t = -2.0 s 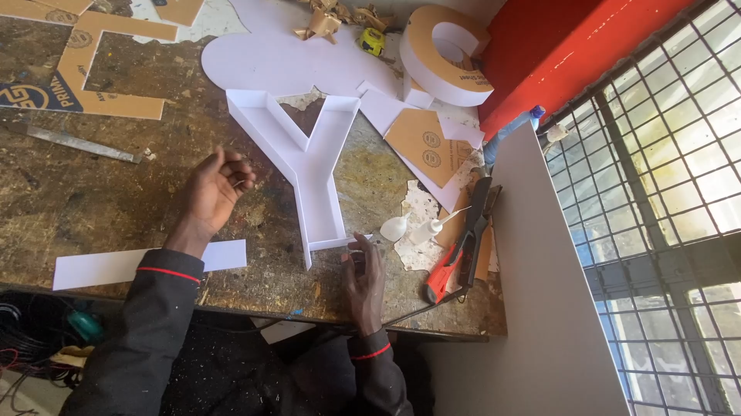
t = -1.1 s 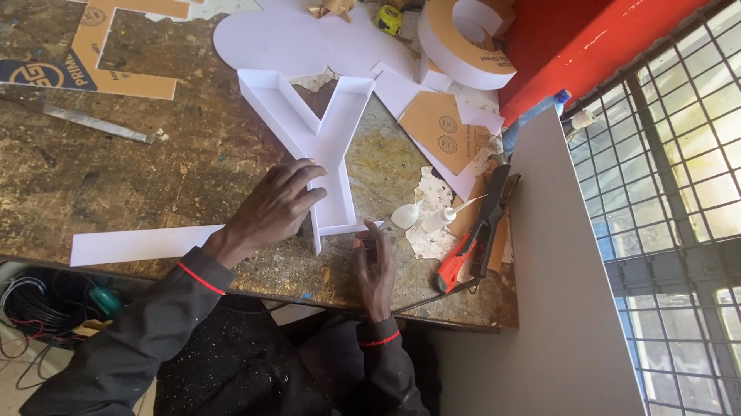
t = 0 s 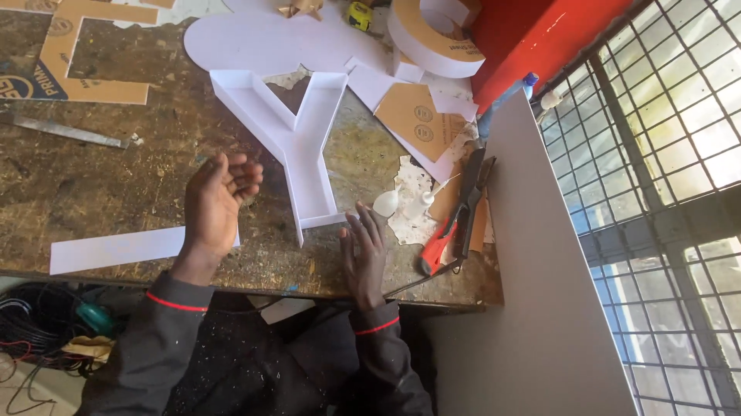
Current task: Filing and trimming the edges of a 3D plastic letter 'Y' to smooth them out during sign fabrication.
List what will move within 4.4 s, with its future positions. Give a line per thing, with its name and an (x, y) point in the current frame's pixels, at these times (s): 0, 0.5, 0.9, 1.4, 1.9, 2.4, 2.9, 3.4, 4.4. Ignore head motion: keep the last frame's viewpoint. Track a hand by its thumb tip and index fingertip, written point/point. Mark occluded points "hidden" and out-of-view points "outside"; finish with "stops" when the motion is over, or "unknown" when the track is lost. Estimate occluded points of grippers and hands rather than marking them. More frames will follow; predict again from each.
yellow utility knife: hidden hidden hidden (104, 111) (104, 111) (206, 128) (314, 226) (291, 250) (290, 248)
small dark knife blade: hidden hidden hidden hidden (294, 213) (306, 220) (319, 229) (332, 230) hidden
left hand: (218, 155)/(242, 157) (246, 182)/(253, 183) (190, 163)/(191, 151) (220, 166)/(221, 161) (281, 221)/(290, 211) (207, 164)/(228, 142) (296, 246)/(294, 240) (300, 250)/(312, 260) (299, 251)/(310, 261)
right hand: (342, 229)/(345, 213) (344, 229)/(353, 207) (346, 230)/(353, 207) (357, 234)/(356, 217) (308, 219)/(302, 216) (305, 229)/(300, 223) (316, 234)/(313, 228) (335, 230)/(330, 224) (313, 236)/(312, 238)

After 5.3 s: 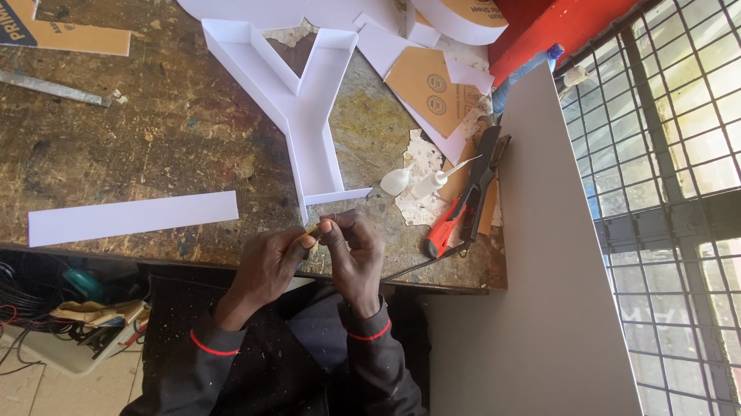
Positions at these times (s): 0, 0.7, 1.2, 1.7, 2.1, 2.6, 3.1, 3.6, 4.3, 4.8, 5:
yellow utility knife: (313, 233) (342, 231) (366, 256) (427, 225) (397, 174) (363, 105) (354, 126) (345, 123) (360, 126) (343, 128) (359, 143)
left hand: (306, 228)/(308, 255) (327, 238)/(345, 222) (325, 226)/(316, 194) (329, 197)/(338, 192) (292, 207)/(303, 205) (311, 212)/(310, 208) (313, 203)/(312, 201) (315, 203)/(315, 199) (311, 194)/(309, 209) (317, 197)/(312, 204) (311, 195)/(314, 201)
right hand: (326, 220)/(324, 219) (339, 223)/(322, 210) (369, 225)/(361, 218) (399, 270)/(390, 202) (365, 204)/(376, 192) (350, 184)/(352, 179) (339, 171)/(340, 175) (332, 166)/(335, 173) (355, 148)/(358, 162) (334, 163)/(336, 171) (359, 160)/(364, 178)

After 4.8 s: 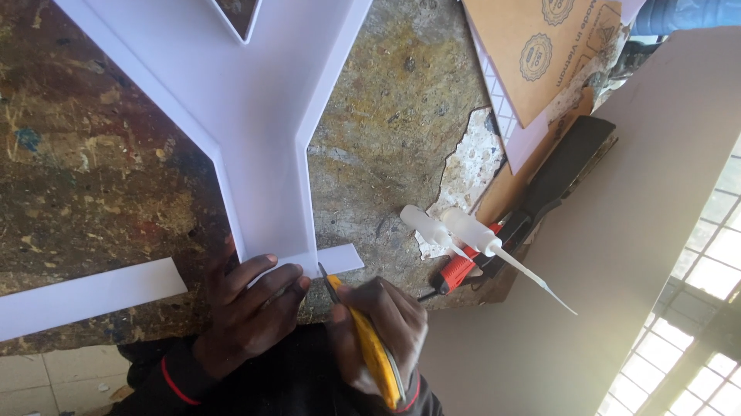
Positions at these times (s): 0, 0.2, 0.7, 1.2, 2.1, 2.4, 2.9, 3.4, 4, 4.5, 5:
yellow utility knife: (368, 341) (393, 370) (374, 382) (360, 369) (352, 367) (409, 379) (408, 391) (370, 363) (379, 287) (362, 311) (383, 275)
left hand: (306, 281)/(300, 290) (297, 284)/(302, 289) (293, 281)/(298, 289) (293, 285)/(300, 287) (295, 290)/(303, 286) (299, 277)/(304, 285) (295, 291)/(304, 282) (302, 288)/(306, 283) (308, 280)/(308, 279) (305, 285)/(308, 285) (309, 276)/(308, 275)
right hand: (339, 304)/(341, 305) (386, 362)/(387, 364) (366, 358)/(378, 370) (331, 334)/(336, 330) (326, 327)/(336, 331) (422, 340)/(395, 358) (381, 356)/(379, 345) (343, 321)/(348, 340) (345, 249)/(351, 270) (334, 267)/(345, 290) (351, 240)/(357, 266)

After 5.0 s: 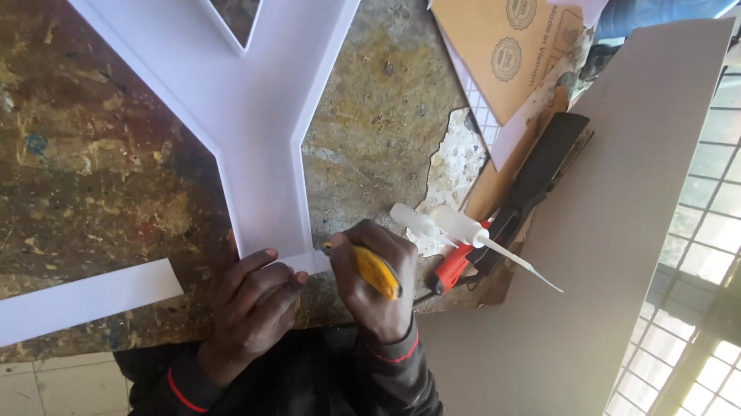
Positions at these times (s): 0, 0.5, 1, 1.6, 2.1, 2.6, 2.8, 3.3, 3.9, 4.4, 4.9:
yellow utility knife: (370, 268) (361, 274) (371, 338) (355, 280) (397, 352) (436, 369) (405, 384) outside (387, 397) (385, 255) (400, 248)
left hand: (301, 278)/(300, 276) (302, 280)/(301, 281) (290, 288)/(301, 278) (295, 286)/(304, 278) (297, 281)/(301, 280) (290, 275)/(296, 277) (295, 282)/(298, 284) (311, 267)/(309, 272) (312, 270)/(305, 275) (264, 273)/(267, 281) (278, 269)/(271, 268)
right hand: (338, 236)/(345, 260) (330, 241)/(339, 264) (337, 286)/(378, 336) (333, 251)/(341, 273) (372, 281)/(374, 310) (440, 365)/(436, 363) (383, 296)/(388, 327) (336, 297)/(350, 320) (345, 302)/(330, 311) (373, 265)/(366, 223) (294, 264)/(293, 264)

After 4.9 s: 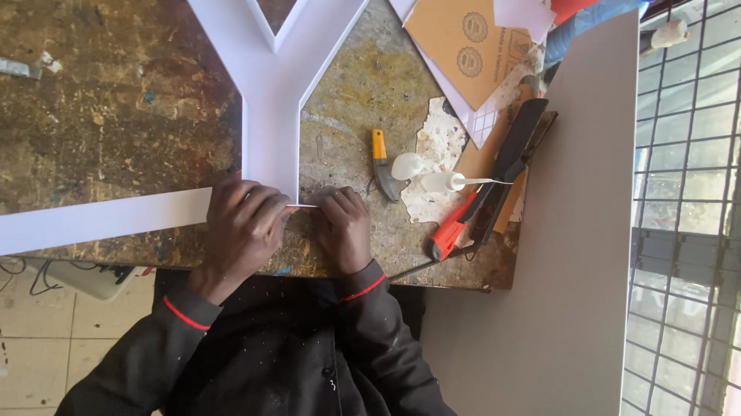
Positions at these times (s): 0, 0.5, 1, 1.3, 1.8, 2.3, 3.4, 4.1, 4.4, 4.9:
small white plastic offcut: (309, 207) (310, 207) (312, 201) (340, 178) (339, 72) stops
left hand: (293, 206)/(288, 203) (294, 205)/(290, 203) (300, 202)/(294, 202) (294, 204)/(290, 201) (287, 207)/(274, 193) (289, 189)/(291, 175) (220, 220)/(226, 210) (234, 212)/(243, 202) (259, 227)/(268, 215) (293, 236)/(301, 224)
right hand: (306, 204)/(305, 204) (311, 203)/(309, 206) (311, 201)/(310, 204) (347, 192)/(342, 181) (320, 150)/(329, 148) (322, 149)/(334, 146) (332, 144)/(337, 141) (322, 147)/(336, 145) (334, 133)/(329, 149) (308, 131)/(317, 148)

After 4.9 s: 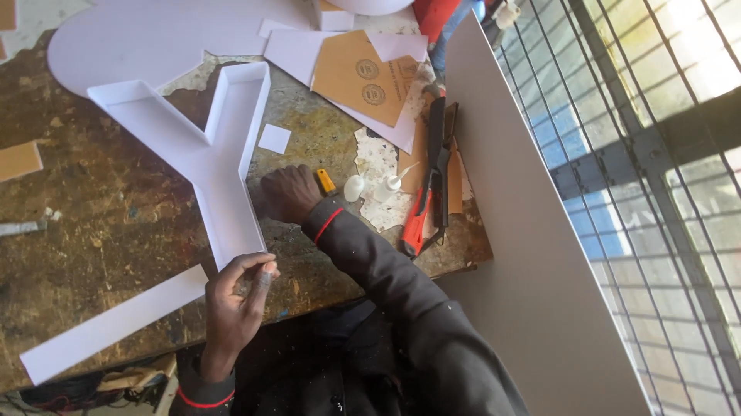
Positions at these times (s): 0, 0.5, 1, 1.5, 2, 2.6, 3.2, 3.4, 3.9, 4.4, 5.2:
yellow utility knife: (326, 184) (326, 184) (326, 184) (319, 219) (281, 241) (278, 251) (267, 256) (267, 257) (269, 256) (275, 258) (284, 270)
small dark knife blade: hidden (275, 236) (256, 260) (231, 252) (251, 240) (267, 250) hidden hidden hidden hidden hidden
left hand: (269, 268)/(274, 258) (264, 252)/(264, 237) (234, 257)/(240, 255) (216, 249)/(220, 243) (226, 242)/(243, 220) (244, 251)/(262, 228) (247, 253)/(261, 240) (247, 254)/(260, 241) (247, 254)/(263, 236) (257, 253)/(268, 243) (256, 264)/(265, 265)
right hand: (268, 192)/(279, 202) (279, 239)/(265, 220) (305, 220)/(306, 193) (322, 224)/(319, 202) (284, 252)/(272, 231) (277, 261)/(267, 241) (272, 266)/(262, 248) (273, 267)/(262, 250) (278, 266)/(267, 246) (275, 265)/(266, 251) (272, 280)/(282, 276)

